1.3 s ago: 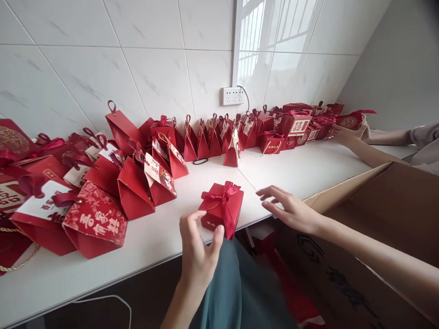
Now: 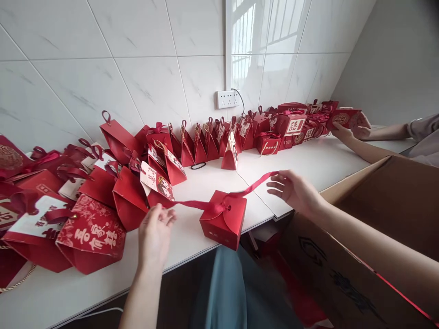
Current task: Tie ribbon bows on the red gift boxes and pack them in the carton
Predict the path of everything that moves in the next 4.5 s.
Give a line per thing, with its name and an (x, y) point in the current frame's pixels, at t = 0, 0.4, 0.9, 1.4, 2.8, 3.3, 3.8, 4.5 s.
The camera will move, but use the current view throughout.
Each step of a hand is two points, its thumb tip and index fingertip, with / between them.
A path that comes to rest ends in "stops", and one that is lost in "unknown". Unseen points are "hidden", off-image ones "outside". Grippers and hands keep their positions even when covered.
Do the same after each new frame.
small red gift box with satin ribbon: (224, 219) (218, 219) (218, 218) (218, 217) (218, 232) (199, 241) (198, 243) (207, 229)
left hand: (163, 203)/(161, 218) (133, 204)/(133, 219) (161, 208)/(158, 202) (202, 206)/(193, 220) (187, 196)/(172, 211) (182, 161)/(195, 164) (171, 161)/(187, 149) (193, 224)/(185, 241)
right hand: (276, 174)/(276, 178) (297, 167)/(308, 178) (278, 166)/(272, 169) (241, 191)/(246, 199) (231, 158)/(240, 166) (231, 157)/(210, 150) (225, 155)/(210, 154) (220, 219)/(237, 223)

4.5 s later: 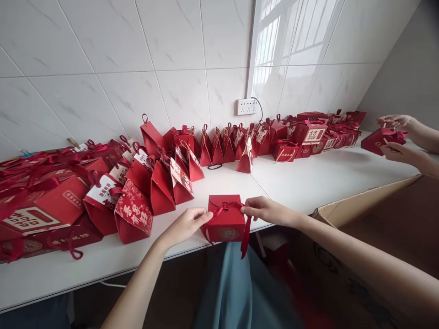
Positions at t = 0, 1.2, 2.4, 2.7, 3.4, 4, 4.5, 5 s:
small red gift box with satin ribbon: (225, 218) (252, 204) (246, 208) (244, 210) stops
left hand: (214, 213)/(205, 226) (237, 200)/(230, 210) (238, 188)/(238, 189) (245, 185)/(243, 188) (240, 183)/(239, 188) (234, 197)/(233, 190) (242, 182)/(243, 187) (241, 182)/(239, 185)
right hand: (238, 211)/(251, 217) (266, 192)/(271, 199) (246, 188)/(243, 191) (244, 187)/(239, 191) (245, 191)/(243, 194) (243, 191)/(242, 195) (245, 193)/(240, 194) (244, 194)/(239, 196)

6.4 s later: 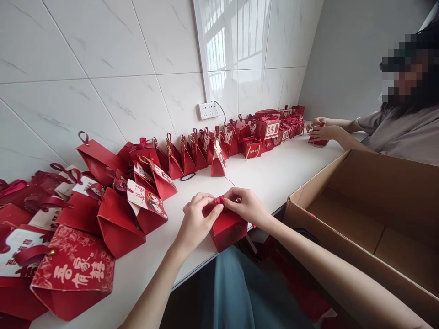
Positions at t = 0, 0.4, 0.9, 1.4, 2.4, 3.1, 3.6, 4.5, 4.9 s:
left hand: (219, 204)/(219, 205) (213, 205)/(220, 200) (214, 202)/(217, 202) (220, 203)/(222, 208) (216, 199)/(222, 199) (214, 199)/(221, 205) (213, 207)/(213, 212) (212, 217)/(214, 224) (214, 216)/(213, 223)
right hand: (223, 201)/(223, 205) (221, 203)/(219, 207) (220, 204)/(218, 209) (223, 202)/(223, 207) (225, 207)/(220, 208) (225, 205)/(224, 207) (234, 204)/(229, 207) (250, 202)/(240, 206) (246, 203)/(244, 204)

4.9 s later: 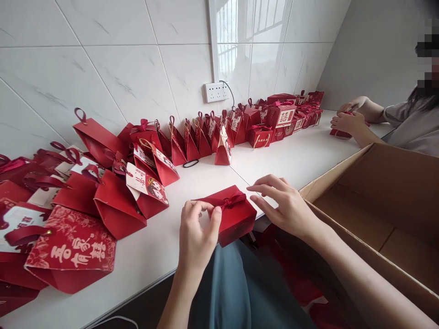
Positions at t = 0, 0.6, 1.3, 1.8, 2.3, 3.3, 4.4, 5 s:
left hand: (217, 207)/(215, 214) (217, 205)/(215, 217) (205, 211)/(207, 225) (211, 211)/(206, 228) (211, 212)/(206, 226) (210, 216)/(209, 230) (212, 222)/(212, 236) (213, 220)/(226, 211)
right hand: (252, 196)/(249, 196) (235, 194)/(248, 207) (240, 201)/(249, 217) (241, 202)/(250, 219) (240, 203)/(250, 219) (248, 200)/(253, 210) (215, 204)/(220, 209) (242, 194)/(246, 211)

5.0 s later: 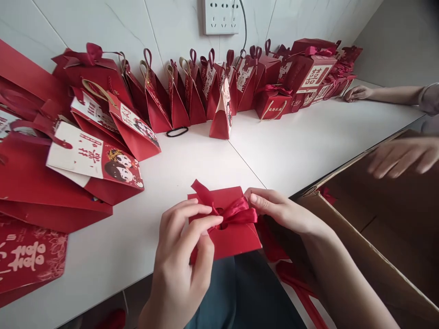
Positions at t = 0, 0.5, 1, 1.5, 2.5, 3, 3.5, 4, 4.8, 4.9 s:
small red gift box with satin ribbon: (226, 222) (226, 222) (224, 222) (224, 223) (224, 220) (223, 217) (227, 220) (225, 227) (175, 209) (177, 211)
left hand: (200, 231)/(221, 221) (200, 229)/(223, 219) (188, 228)/(190, 228) (196, 221)/(188, 241) (195, 216)/(186, 234) (196, 213)/(190, 230) (199, 212)/(181, 242) (194, 216)/(182, 235) (163, 226)/(146, 206) (164, 230)/(151, 212)
right hand: (248, 194)/(247, 214) (238, 183)/(246, 191) (255, 191)/(274, 221) (247, 203)/(261, 221) (251, 201)/(263, 218) (251, 199)/(261, 216) (251, 207)/(261, 227) (261, 214)/(263, 227) (220, 241)/(224, 194) (208, 243)/(216, 181)

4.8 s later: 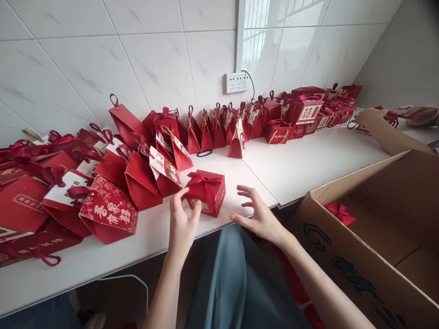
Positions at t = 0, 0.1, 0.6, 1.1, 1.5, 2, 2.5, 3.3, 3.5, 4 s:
small red gift box with satin ribbon: (206, 193) (207, 193) (210, 193) (239, 210) (245, 211) (246, 219) (249, 227) (243, 238) (243, 241) (247, 232)
left hand: (199, 200)/(189, 190) (200, 202)/(192, 193) (185, 200)/(181, 199) (200, 214)/(194, 210) (204, 219)/(202, 214) (246, 254)/(257, 260) unknown
right hand: (233, 213)/(237, 187) (225, 216)/(231, 179) (223, 214)/(225, 167) (254, 234)/(265, 177) (260, 235)/(272, 182) (259, 245)/(276, 188) (259, 260)/(285, 190) (264, 270)/(263, 199) (266, 272)/(261, 201) (266, 263)/(270, 199)

